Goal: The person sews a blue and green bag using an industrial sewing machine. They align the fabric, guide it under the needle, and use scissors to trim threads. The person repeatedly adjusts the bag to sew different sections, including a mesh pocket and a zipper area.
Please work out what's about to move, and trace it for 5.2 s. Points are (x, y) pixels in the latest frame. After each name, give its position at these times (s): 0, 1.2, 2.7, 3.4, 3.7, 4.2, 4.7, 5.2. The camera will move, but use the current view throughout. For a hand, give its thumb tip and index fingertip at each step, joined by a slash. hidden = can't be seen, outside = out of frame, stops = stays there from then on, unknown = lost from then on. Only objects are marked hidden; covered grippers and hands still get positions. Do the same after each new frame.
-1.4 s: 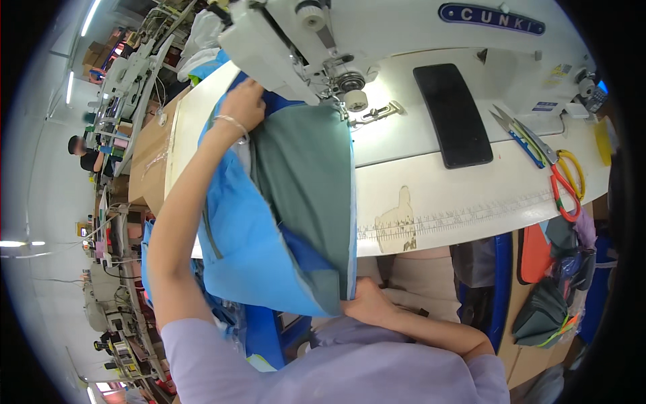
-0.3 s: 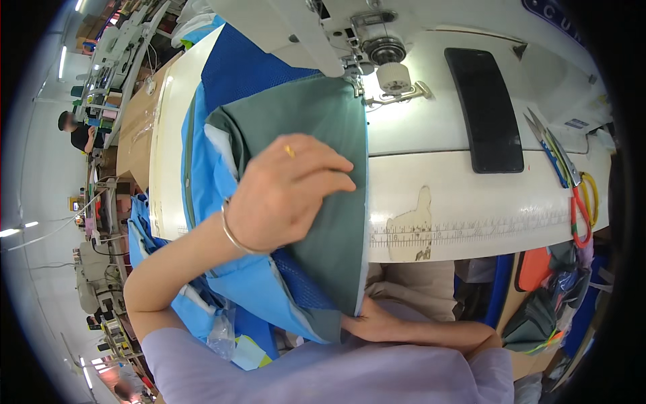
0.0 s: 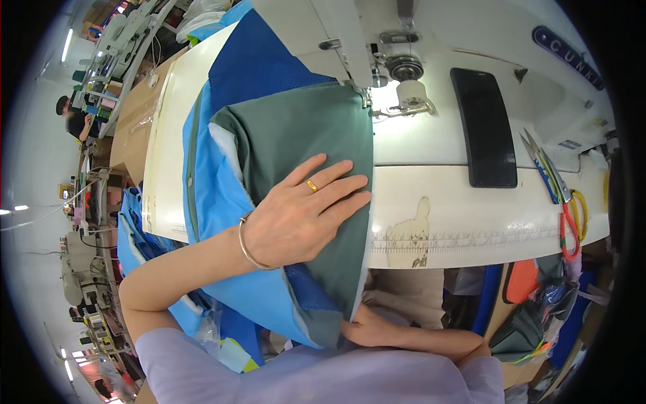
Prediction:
blue and green fabric bag: (278, 187) (264, 159) (282, 193) (265, 181) (265, 185) (277, 200) (270, 199) (271, 195)
left hand: (328, 218)/(363, 195) (227, 100)/(220, 108) (128, 158)/(137, 141) (286, 200)/(306, 155) (333, 178)/(375, 160) (350, 148)/(357, 148) (351, 196)/(385, 205) (345, 293)/(353, 289)
right hand: (324, 323)/(311, 306) (381, 261)/(337, 284) (314, 346)/(309, 339) (346, 278)/(352, 246) (323, 299)/(320, 294) (307, 334)/(306, 325) (312, 324)/(312, 318) (314, 326)/(327, 328)

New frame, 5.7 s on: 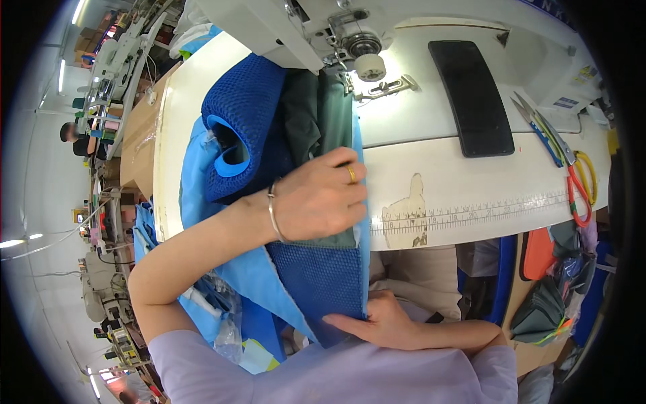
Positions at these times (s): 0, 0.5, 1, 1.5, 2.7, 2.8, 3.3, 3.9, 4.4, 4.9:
blue and green fabric bag: (275, 192) (275, 188) (278, 187) (281, 194) (276, 164) (273, 160) (273, 152) (260, 171) (167, 251) (274, 187)
left hand: (338, 212)/(343, 208) (315, 211)/(347, 191) (345, 180)/(369, 158) (348, 207)/(368, 199) (329, 157)/(354, 137) (333, 185)/(356, 156) (329, 164)/(354, 143) (174, 147)/(187, 152) (123, 375)/(96, 353) (312, 177)/(319, 142)
right hand: (329, 323)/(337, 318) (332, 311)/(342, 313) (336, 313)/(332, 308) (339, 317)/(337, 312) (327, 293)/(325, 286) (326, 294)/(323, 290) (331, 282)/(328, 284) (367, 268)/(371, 253) (306, 336)/(299, 308) (323, 327)/(306, 318)

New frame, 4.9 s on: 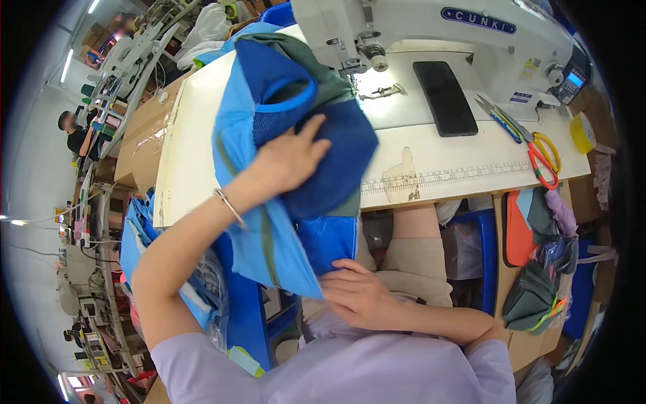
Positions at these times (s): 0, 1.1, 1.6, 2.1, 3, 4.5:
blue and green fabric bag: (293, 162) (295, 167) (296, 161) (293, 154) (297, 153) (293, 138)
left hand: (322, 160)/(328, 134) (320, 185)/(346, 161) (329, 237)/(349, 203) (346, 237)/(354, 210) (348, 218)/(360, 185) (354, 198)/(367, 171)
right hand: (328, 303)/(313, 289) (343, 309)/(335, 296) (351, 309)/(345, 300) (356, 305)/(351, 298) (373, 279)/(369, 276) (370, 265)/(363, 255)

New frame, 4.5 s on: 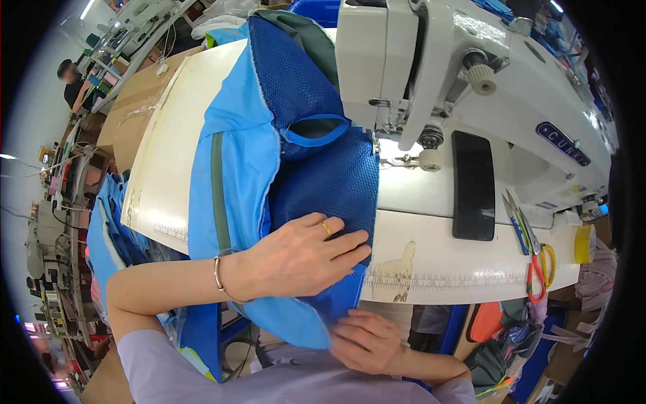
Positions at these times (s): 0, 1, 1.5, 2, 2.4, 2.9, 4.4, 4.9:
blue and green fabric bag: (285, 182) (287, 146) (289, 142) (290, 153) (290, 151) (296, 158) (288, 155) (284, 140)
left hand: (337, 270)/(360, 249) (351, 193)/(371, 175) (344, 190)/(358, 175) (335, 196)/(358, 173) (343, 175)/(353, 163) (329, 188)/(352, 175) (329, 200)/(359, 180) (342, 201)/(361, 179)
right hand: (334, 340)/(329, 333) (351, 280)/(346, 259) (365, 278)/(357, 258) (359, 270)/(354, 256) (355, 263)/(354, 254) (354, 264)/(355, 255) (359, 267)/(356, 255) (367, 266)/(357, 248)

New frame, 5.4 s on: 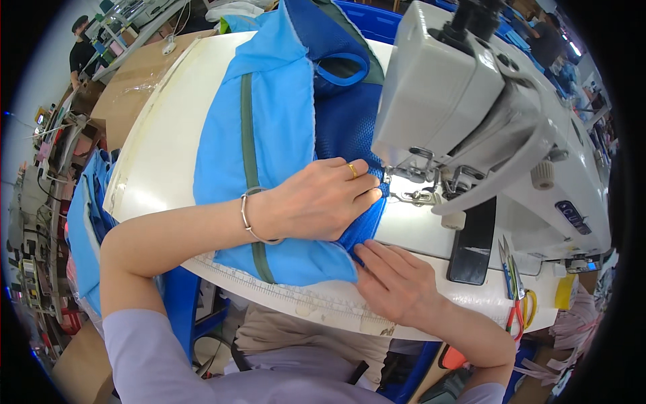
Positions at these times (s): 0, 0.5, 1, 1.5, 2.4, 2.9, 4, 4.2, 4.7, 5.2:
blue and green fabric bag: (293, 141) (294, 139) (297, 131) (297, 128) (291, 131) (265, 136) (98, 395) (107, 376) (145, 190) (239, 212)
left hand: (354, 208)/(370, 194) (357, 198)/(375, 194) (353, 190)/(373, 190) (354, 187)/(374, 188) (354, 195)/(377, 197) (334, 195)/(356, 189) unknown
right hand: (361, 277)/(358, 263) (369, 266)/(364, 251) (377, 252)/(377, 236) (454, 178)/(456, 175) (415, 218)/(421, 219) (420, 230)/(421, 236) (282, 364)/(254, 374) (307, 381)/(334, 386) (272, 307)/(257, 280) (275, 318)/(272, 301)

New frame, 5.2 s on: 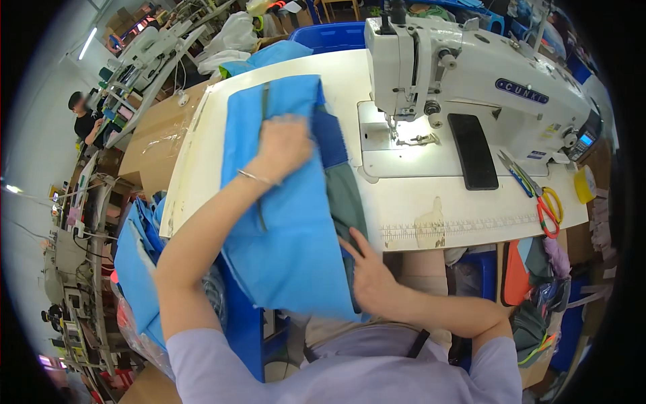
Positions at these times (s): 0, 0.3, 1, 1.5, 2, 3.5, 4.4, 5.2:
blue and green fabric bag: (293, 197) (283, 203) (261, 205) (326, 208) (335, 207) (341, 196) stops
left hand: (306, 143)/(304, 126) (278, 150)/(288, 122) (284, 138)/(296, 117) (363, 154)/(375, 130) (376, 140)/(372, 126) (371, 170)/(384, 164) (379, 161)/(375, 159) (370, 177)/(384, 169)
right hand: (343, 281)/(337, 267) (341, 311)/(330, 294) (317, 297)/(316, 281) (364, 289)/(367, 300) (386, 272)/(378, 279) (406, 213)/(400, 206) (397, 185)/(392, 165) (407, 237)/(405, 227)

